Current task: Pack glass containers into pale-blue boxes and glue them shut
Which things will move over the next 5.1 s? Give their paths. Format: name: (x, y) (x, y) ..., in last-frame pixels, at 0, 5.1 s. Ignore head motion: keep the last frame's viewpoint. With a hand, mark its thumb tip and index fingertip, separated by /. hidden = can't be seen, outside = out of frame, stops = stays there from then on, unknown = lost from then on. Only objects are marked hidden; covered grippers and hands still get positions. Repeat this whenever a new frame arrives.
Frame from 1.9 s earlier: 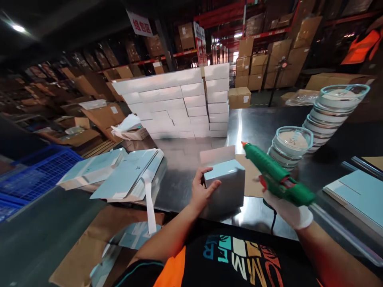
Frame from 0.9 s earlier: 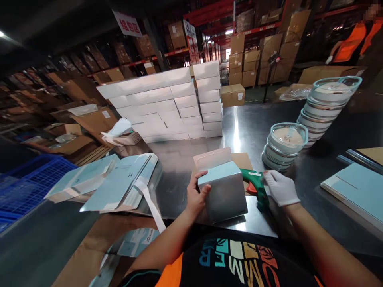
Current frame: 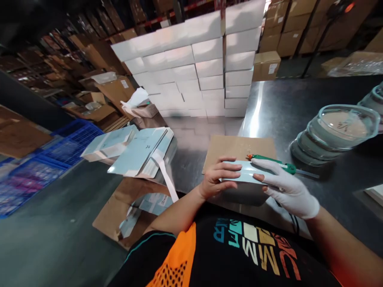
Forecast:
pale-blue box: (244, 180) (261, 121)
right hand: (262, 187)/(252, 178) (264, 201)/(269, 181)

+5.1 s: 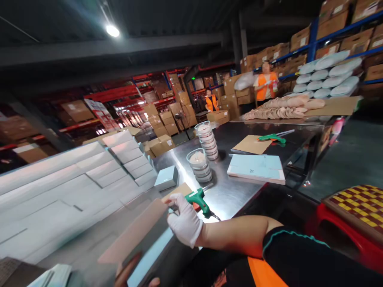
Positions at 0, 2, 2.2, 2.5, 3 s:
green hot glue gun: (199, 200) (167, 196) (178, 189) (186, 183) (184, 202)
pale-blue box: (153, 251) (154, 225) (154, 221) (154, 224) (161, 220)
right hand: (165, 215)/(160, 202) (164, 204)/(167, 206) unknown

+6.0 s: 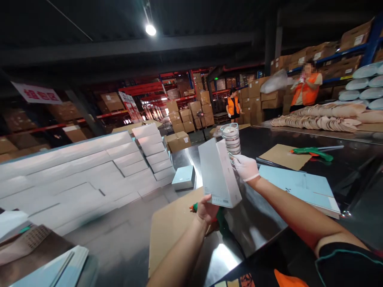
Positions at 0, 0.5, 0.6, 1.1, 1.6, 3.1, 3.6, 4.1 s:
green hot glue gun: (217, 215) (217, 215) (217, 215) (217, 215) (217, 215) (196, 227) (210, 204) (213, 204)
pale-blue box: (219, 173) (193, 205) (195, 219) (182, 223) (183, 245) (185, 237) (179, 237) (184, 234)
round glass container: hidden (225, 170) (207, 197) (180, 224) hidden hidden hidden hidden
left hand: (214, 192)/(222, 188) (189, 234)/(174, 216) (189, 248)/(174, 228) (180, 254)/(166, 232) (175, 255)/(156, 241) (183, 239)/(169, 229) (168, 237)/(159, 229) (169, 241)/(165, 228)

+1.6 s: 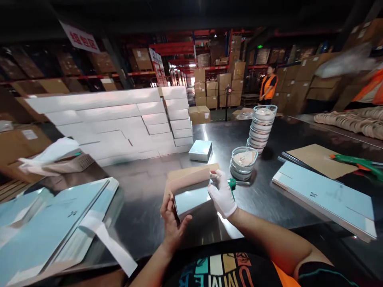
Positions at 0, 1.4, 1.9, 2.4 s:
green hot glue gun: (231, 184) (219, 199) (231, 183) (233, 185)
pale-blue box: (196, 209) (201, 204) (195, 202) (200, 201)
left hand: (188, 214)/(173, 197) (199, 205)/(187, 193) (186, 199)/(178, 189) (187, 202)/(183, 190)
right hand: (206, 186)/(208, 172) (213, 208)/(221, 211) (230, 179)/(226, 187) (208, 180)/(204, 171)

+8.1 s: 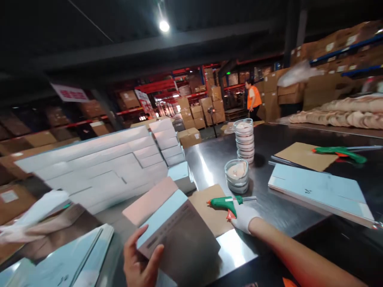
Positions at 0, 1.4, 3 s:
pale-blue box: (177, 235) (189, 233) (170, 191)
left hand: (158, 240)/(143, 229) (171, 225)/(166, 215) (159, 205)/(133, 186)

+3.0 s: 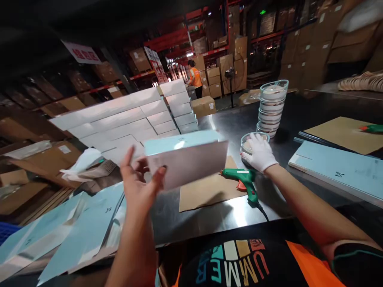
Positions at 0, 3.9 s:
pale-blue box: (186, 159) (206, 195)
left hand: (174, 171)/(149, 150) (192, 194)/(190, 182)
right hand: (239, 154)/(241, 146) (245, 171)/(250, 182)

